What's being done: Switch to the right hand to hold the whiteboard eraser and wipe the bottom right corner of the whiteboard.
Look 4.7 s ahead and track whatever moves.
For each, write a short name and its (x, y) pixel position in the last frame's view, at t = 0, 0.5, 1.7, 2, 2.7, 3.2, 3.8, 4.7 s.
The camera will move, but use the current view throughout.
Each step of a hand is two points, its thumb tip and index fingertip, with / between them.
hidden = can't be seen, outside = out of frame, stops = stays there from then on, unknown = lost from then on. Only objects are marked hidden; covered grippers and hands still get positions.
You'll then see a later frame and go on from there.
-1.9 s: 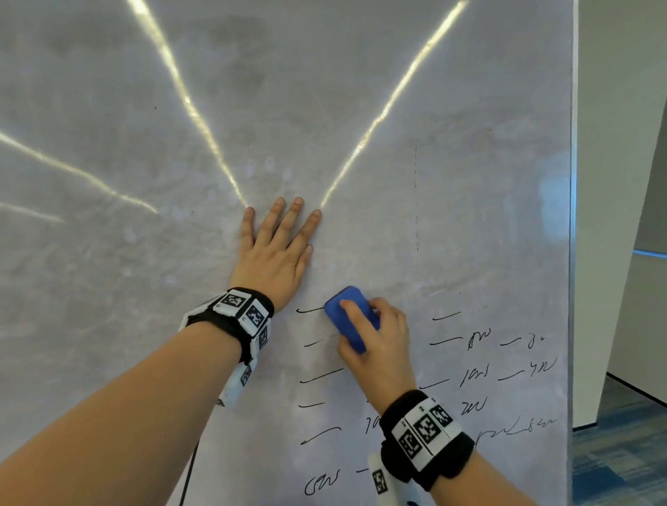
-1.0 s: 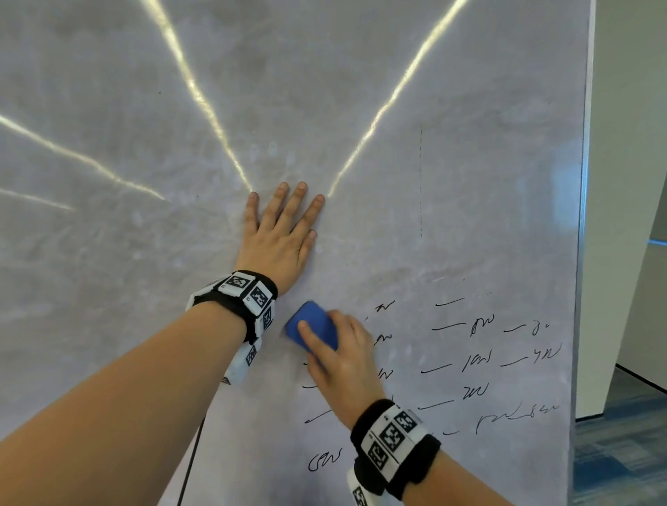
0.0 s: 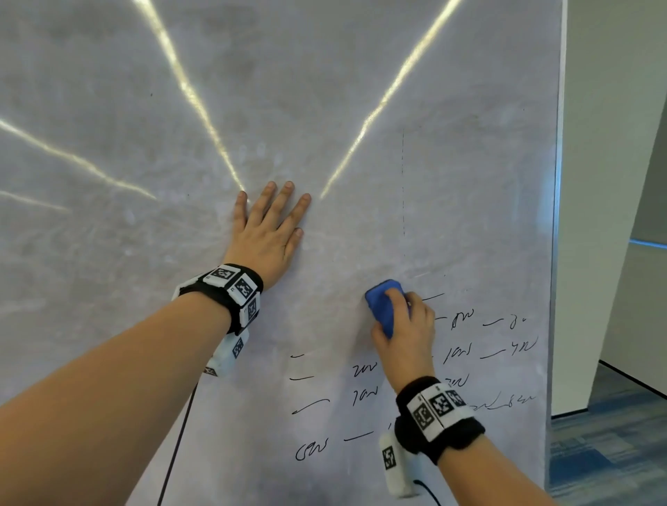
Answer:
blue whiteboard eraser: (388, 307) (362, 330) (320, 386) (292, 404) (368, 395) (372, 368) (349, 399) (356, 459)
left hand: (299, 230)/(302, 195) (305, 277)/(310, 236) (290, 320)/(290, 283) (291, 320)/(290, 284) (290, 321)/(290, 285) (320, 336)/(330, 301) stops
right hand: (377, 329)/(388, 295) (355, 354)/(357, 319) (321, 414)/(315, 381) (300, 437)/(287, 401) (360, 426)/(368, 390) (365, 393)/(377, 359) (350, 427)/(349, 392) outside/(354, 455)

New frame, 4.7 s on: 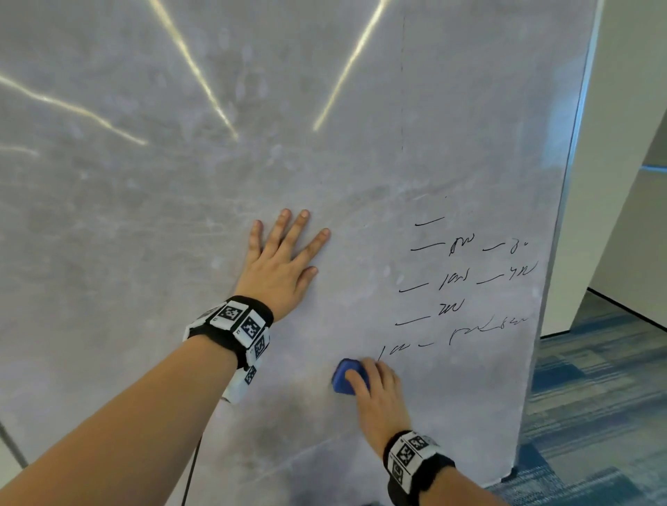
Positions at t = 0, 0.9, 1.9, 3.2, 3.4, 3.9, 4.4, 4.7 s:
blue whiteboard eraser: (352, 378) (398, 355) (472, 332) (472, 326) (480, 318) (476, 310) (453, 308) (399, 333)
left hand: (312, 265)/(322, 227) (381, 283)/(386, 245) (381, 279)/(380, 241) (382, 279)/(381, 240) (382, 280)/(386, 239) stops
right hand: (366, 415)/(350, 375) (402, 387)/(402, 350) (466, 350)/(477, 325) (465, 342)/(476, 318) (473, 337)/(484, 312) (462, 324)/(479, 301) (441, 329)/(455, 300) (399, 362)/(400, 328)

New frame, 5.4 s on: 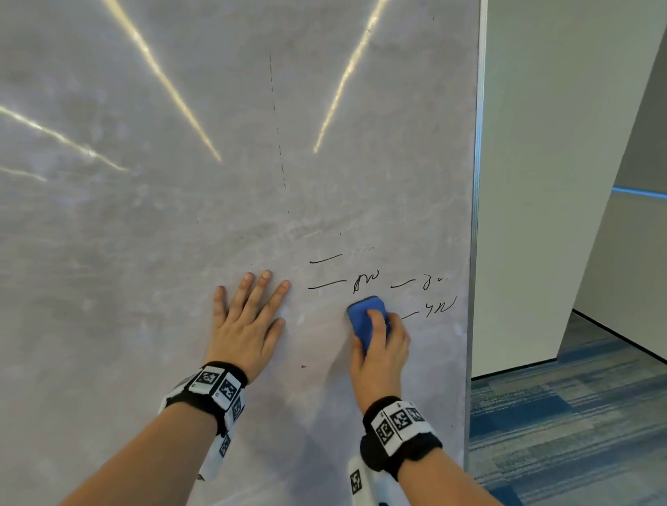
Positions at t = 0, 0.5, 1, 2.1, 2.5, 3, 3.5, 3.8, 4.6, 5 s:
blue whiteboard eraser: (369, 321) (361, 338) (377, 323) (338, 298) (316, 305) (323, 280) (370, 271) (361, 279) (403, 301) (444, 301)
left hand: (281, 316)/(282, 279) (279, 319)/(282, 279) (282, 303)/(284, 268) (291, 270)/(291, 230) (290, 271)/(292, 231) (290, 269)/(292, 230) (286, 270)/(290, 231) (307, 271)/(305, 232) (330, 285)/(328, 236) (330, 285)/(328, 235)
right hand: (359, 339)/(371, 314) (358, 360)/(361, 334) (367, 343)/(374, 317) (338, 320)/(340, 285) (313, 331)/(310, 294) (324, 298)/(324, 266) (368, 303)/(372, 259) (360, 307)/(361, 267) (392, 325)/(407, 288) (428, 325)/(448, 289)

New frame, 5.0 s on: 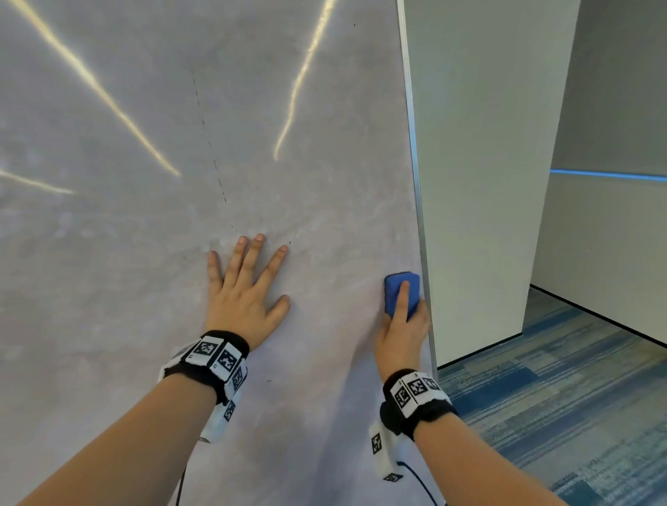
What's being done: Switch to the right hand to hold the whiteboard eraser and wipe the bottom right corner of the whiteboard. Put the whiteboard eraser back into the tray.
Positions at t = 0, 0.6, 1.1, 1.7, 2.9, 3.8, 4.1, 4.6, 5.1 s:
blue whiteboard eraser: (401, 296) (390, 313) (358, 271) (381, 281) (258, 293) (301, 421) (275, 492) outside outside
left hand: (285, 295)/(278, 245) (286, 295)/(279, 246) (287, 296)/(278, 247) (286, 295)/(278, 247) (220, 331)/(193, 279) (156, 463)/(166, 414) outside/(190, 491) outside outside
right hand: (389, 321)/(404, 284) (386, 342)/(395, 302) (363, 309)/(358, 261) (387, 319)/(387, 268) (278, 333)/(249, 286) (320, 465)/(293, 418) outside/(274, 475) outside outside

